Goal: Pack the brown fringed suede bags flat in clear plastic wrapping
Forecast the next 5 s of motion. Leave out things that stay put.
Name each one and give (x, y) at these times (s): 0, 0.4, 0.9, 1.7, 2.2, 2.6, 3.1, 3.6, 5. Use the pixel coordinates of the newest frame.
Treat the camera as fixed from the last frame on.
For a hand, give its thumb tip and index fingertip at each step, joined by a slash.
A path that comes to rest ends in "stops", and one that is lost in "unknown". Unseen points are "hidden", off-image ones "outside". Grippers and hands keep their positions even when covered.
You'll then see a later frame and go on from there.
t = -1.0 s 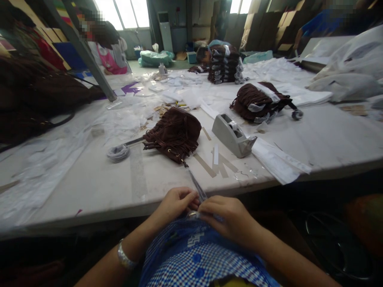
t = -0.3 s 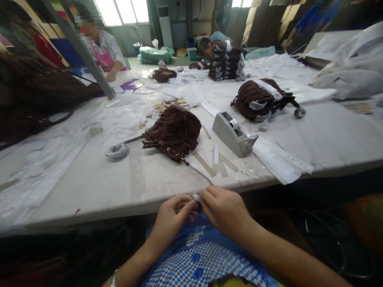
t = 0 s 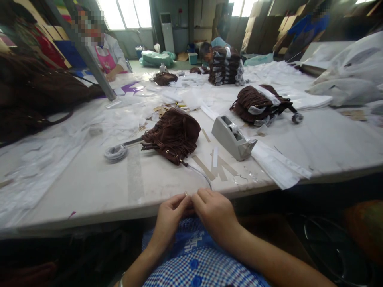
left hand: (192, 197)/(195, 198) (185, 192)/(189, 191) (187, 197)/(192, 200) (184, 190)/(189, 189) (179, 188)/(183, 189) (180, 188)/(182, 189) (179, 188)/(181, 188) (177, 186)/(175, 187) (171, 185)/(169, 179)
right hand: (195, 200)/(196, 205) (202, 202)/(197, 196) (199, 192)/(194, 186) (193, 189)/(188, 188) (193, 191)/(186, 189) (189, 194)/(188, 194) (188, 199)/(185, 199) (187, 186)/(184, 187) (175, 189)/(167, 183)

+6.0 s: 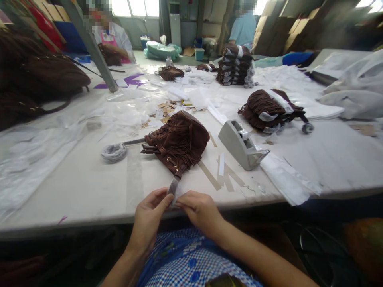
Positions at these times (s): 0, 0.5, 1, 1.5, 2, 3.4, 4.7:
small white cardboard strip: (221, 165) (222, 167) (223, 167) (223, 167) (219, 159) (174, 199) (169, 191)
left hand: (175, 195)/(171, 190) (169, 195)/(165, 190) (167, 194)/(164, 190) (168, 196)/(164, 190) (166, 193)/(163, 187) (167, 192)/(163, 185) (166, 190)/(163, 183)
right hand: (181, 204)/(175, 205) (229, 165)/(218, 164) (226, 168)/(218, 166) (228, 166)/(222, 164) (227, 162)/(226, 164) (177, 200)/(177, 207) (168, 192)/(166, 194)

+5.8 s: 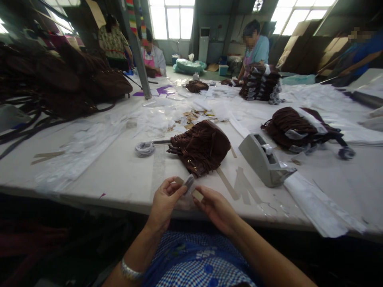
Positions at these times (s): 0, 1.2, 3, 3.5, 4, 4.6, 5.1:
small white cardboard strip: (197, 195) (188, 190) hidden hidden (197, 184) (198, 177) (192, 179)
left hand: (187, 187)/(180, 179) (191, 192)/(187, 188) unknown

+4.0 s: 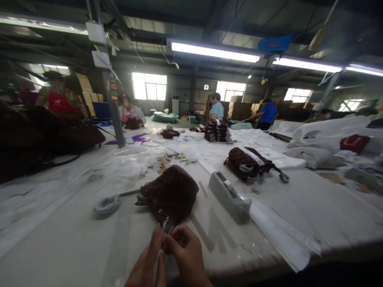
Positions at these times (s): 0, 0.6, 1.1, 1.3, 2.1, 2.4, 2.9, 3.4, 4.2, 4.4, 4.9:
small white cardboard strip: (165, 238) (166, 229) (161, 233) (161, 236) (160, 237) (162, 231) (163, 234) (164, 236) (163, 233) (164, 234) (163, 237)
piece of clear tape: hidden hidden hidden hidden (248, 207) (229, 225) (164, 238) (168, 240) (168, 240) (166, 241) (164, 241)
right hand: (166, 234)/(173, 237) (168, 233)/(176, 232) (232, 200)/(231, 193) (243, 192)/(242, 196) (250, 204)/(251, 208) (229, 220)/(229, 225) (166, 242)/(167, 252) (171, 245)/(167, 252) (171, 246)/(172, 248) (167, 246)/(170, 252) (164, 244)/(168, 253)

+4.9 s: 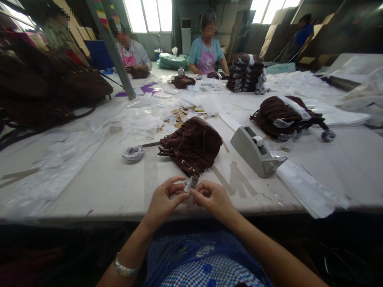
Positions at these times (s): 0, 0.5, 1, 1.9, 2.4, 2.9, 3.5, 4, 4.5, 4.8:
brown fringed suede bag: (194, 145) (194, 145) (194, 144) (194, 145) (190, 147) (167, 152) (170, 167) (171, 156) (174, 156) (171, 154)
small white cardboard strip: (189, 185) (188, 186) (188, 192) (185, 192) (172, 189) (152, 164) (131, 138) (131, 134) stops
left hand: (189, 195)/(184, 179) (188, 192)/(182, 181) (189, 191)/(185, 184) (185, 192)/(181, 184) (170, 177)/(169, 166) (122, 144)/(134, 132) (173, 152)/(174, 143) (156, 177)/(151, 161) (148, 175)/(150, 167) (143, 166)/(147, 163)
right hand: (190, 191)/(195, 197) (196, 193)/(197, 187) (196, 190)/(194, 185) (192, 189)/(189, 181) (208, 135)/(208, 122) (209, 147)/(205, 141) (205, 178)/(201, 175) (203, 171)/(203, 163) (202, 166)/(198, 156) (201, 160)/(200, 157)

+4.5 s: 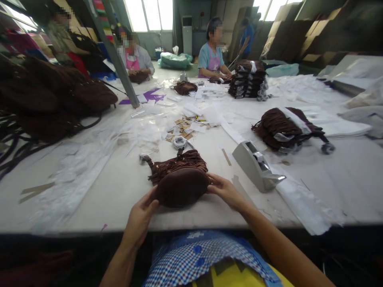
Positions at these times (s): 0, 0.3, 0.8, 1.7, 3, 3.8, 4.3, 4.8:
small white cardboard strip: (142, 159) (141, 158) (141, 155) (146, 150) (144, 153) stops
left hand: (158, 197)/(158, 185) (153, 187)/(156, 182) (151, 183)/(159, 180) (159, 190)/(159, 183) (162, 198)/(158, 195) (164, 195)/(158, 192) (158, 189)/(154, 188) (152, 194)/(150, 193)
right hand: (207, 187)/(202, 175) (206, 182)/(204, 177) (202, 178)/(199, 176) (206, 187)/(204, 167) (210, 186)/(209, 181) stops

